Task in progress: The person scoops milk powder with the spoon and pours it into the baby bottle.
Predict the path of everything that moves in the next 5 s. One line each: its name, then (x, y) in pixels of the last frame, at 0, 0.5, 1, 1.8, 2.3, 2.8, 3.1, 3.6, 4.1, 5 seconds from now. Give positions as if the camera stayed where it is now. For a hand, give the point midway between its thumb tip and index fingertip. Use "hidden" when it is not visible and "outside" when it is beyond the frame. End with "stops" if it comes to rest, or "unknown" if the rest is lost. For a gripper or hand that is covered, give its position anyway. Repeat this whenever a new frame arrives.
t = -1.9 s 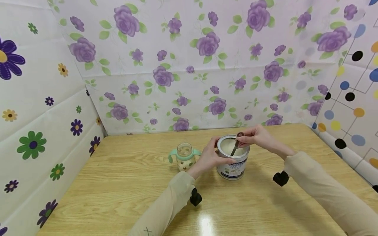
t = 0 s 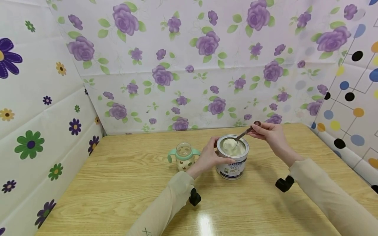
dark brown spoon: (243, 134) (243, 136) (243, 136) (243, 136) (244, 134) (244, 131) (239, 128) (227, 127) (213, 126) (200, 132)
left hand: (226, 148) (226, 149) (225, 148) (224, 146) (220, 141) (208, 134) (197, 131) (182, 134) (180, 141) (182, 150)
right hand: (247, 126) (247, 127) (247, 126) (247, 126) (249, 125) (250, 122) (245, 120) (233, 118) (219, 117) (205, 123)

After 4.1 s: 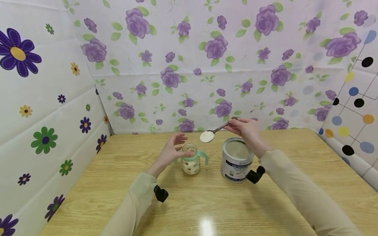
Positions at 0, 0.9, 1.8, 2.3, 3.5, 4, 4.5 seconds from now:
dark brown spoon: (220, 128) (207, 134) (200, 136) (198, 138) (199, 144) stops
left hand: (186, 142) (188, 151) stops
right hand: (226, 119) (212, 125) (203, 126) (200, 129) (201, 136) stops

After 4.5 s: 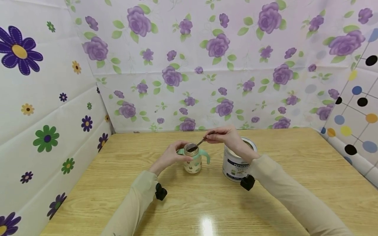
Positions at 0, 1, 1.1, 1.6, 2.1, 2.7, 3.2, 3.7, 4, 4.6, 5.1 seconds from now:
dark brown spoon: (200, 142) (206, 133) (207, 132) (220, 126) (236, 124) (250, 128) (252, 134) (252, 136) (251, 136) (242, 141) (241, 147)
left hand: (190, 150) (190, 151) (189, 150) (189, 150) (193, 138) (215, 136) (228, 145) (229, 148) stops
right hand: (204, 134) (212, 125) (214, 124) (228, 118) (246, 115) (257, 120) (258, 125) (257, 128) (254, 129) (245, 133) (240, 140)

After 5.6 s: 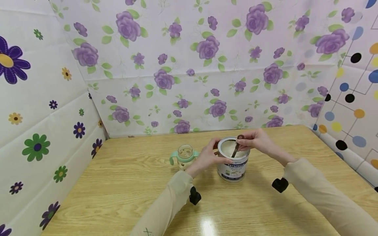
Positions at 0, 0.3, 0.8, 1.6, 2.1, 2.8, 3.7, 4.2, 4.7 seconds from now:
dark brown spoon: (236, 149) (238, 148) (240, 145) (241, 141) (242, 139) (243, 135) (233, 129) (217, 128) (204, 131)
left hand: (225, 149) (225, 149) (225, 149) (225, 149) (225, 149) (219, 142) (190, 138) (182, 141) (181, 147)
right hand: (234, 141) (235, 141) (239, 136) (246, 131) (246, 130) (249, 127) (240, 120) (223, 119) (210, 121)

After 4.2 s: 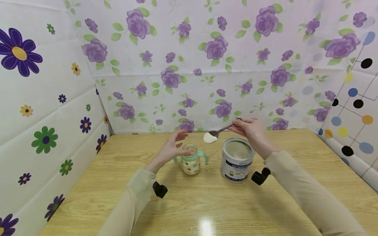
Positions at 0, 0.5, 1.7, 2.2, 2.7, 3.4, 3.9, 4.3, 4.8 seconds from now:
dark brown spoon: (223, 128) (209, 131) (199, 138) (198, 141) (197, 142) (197, 143) (197, 141) (199, 138) (202, 133)
left hand: (188, 140) (187, 146) (188, 151) stops
right hand: (230, 120) (216, 121) (202, 128) (200, 132) (198, 135) (200, 134) (201, 133) (203, 130) (207, 125)

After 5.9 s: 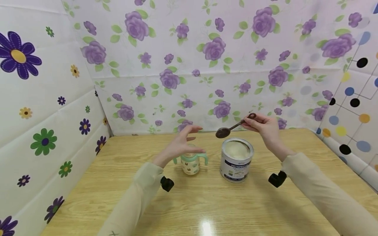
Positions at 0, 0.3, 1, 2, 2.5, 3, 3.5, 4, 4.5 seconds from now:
dark brown spoon: (235, 126) (243, 127) (246, 133) (245, 138) (243, 142) (241, 145) (240, 150) stops
left hand: (201, 138) (214, 140) (227, 147) (231, 150) stops
right hand: (242, 119) (249, 120) (250, 125) (248, 130) (246, 133) (241, 138) (238, 143) stops

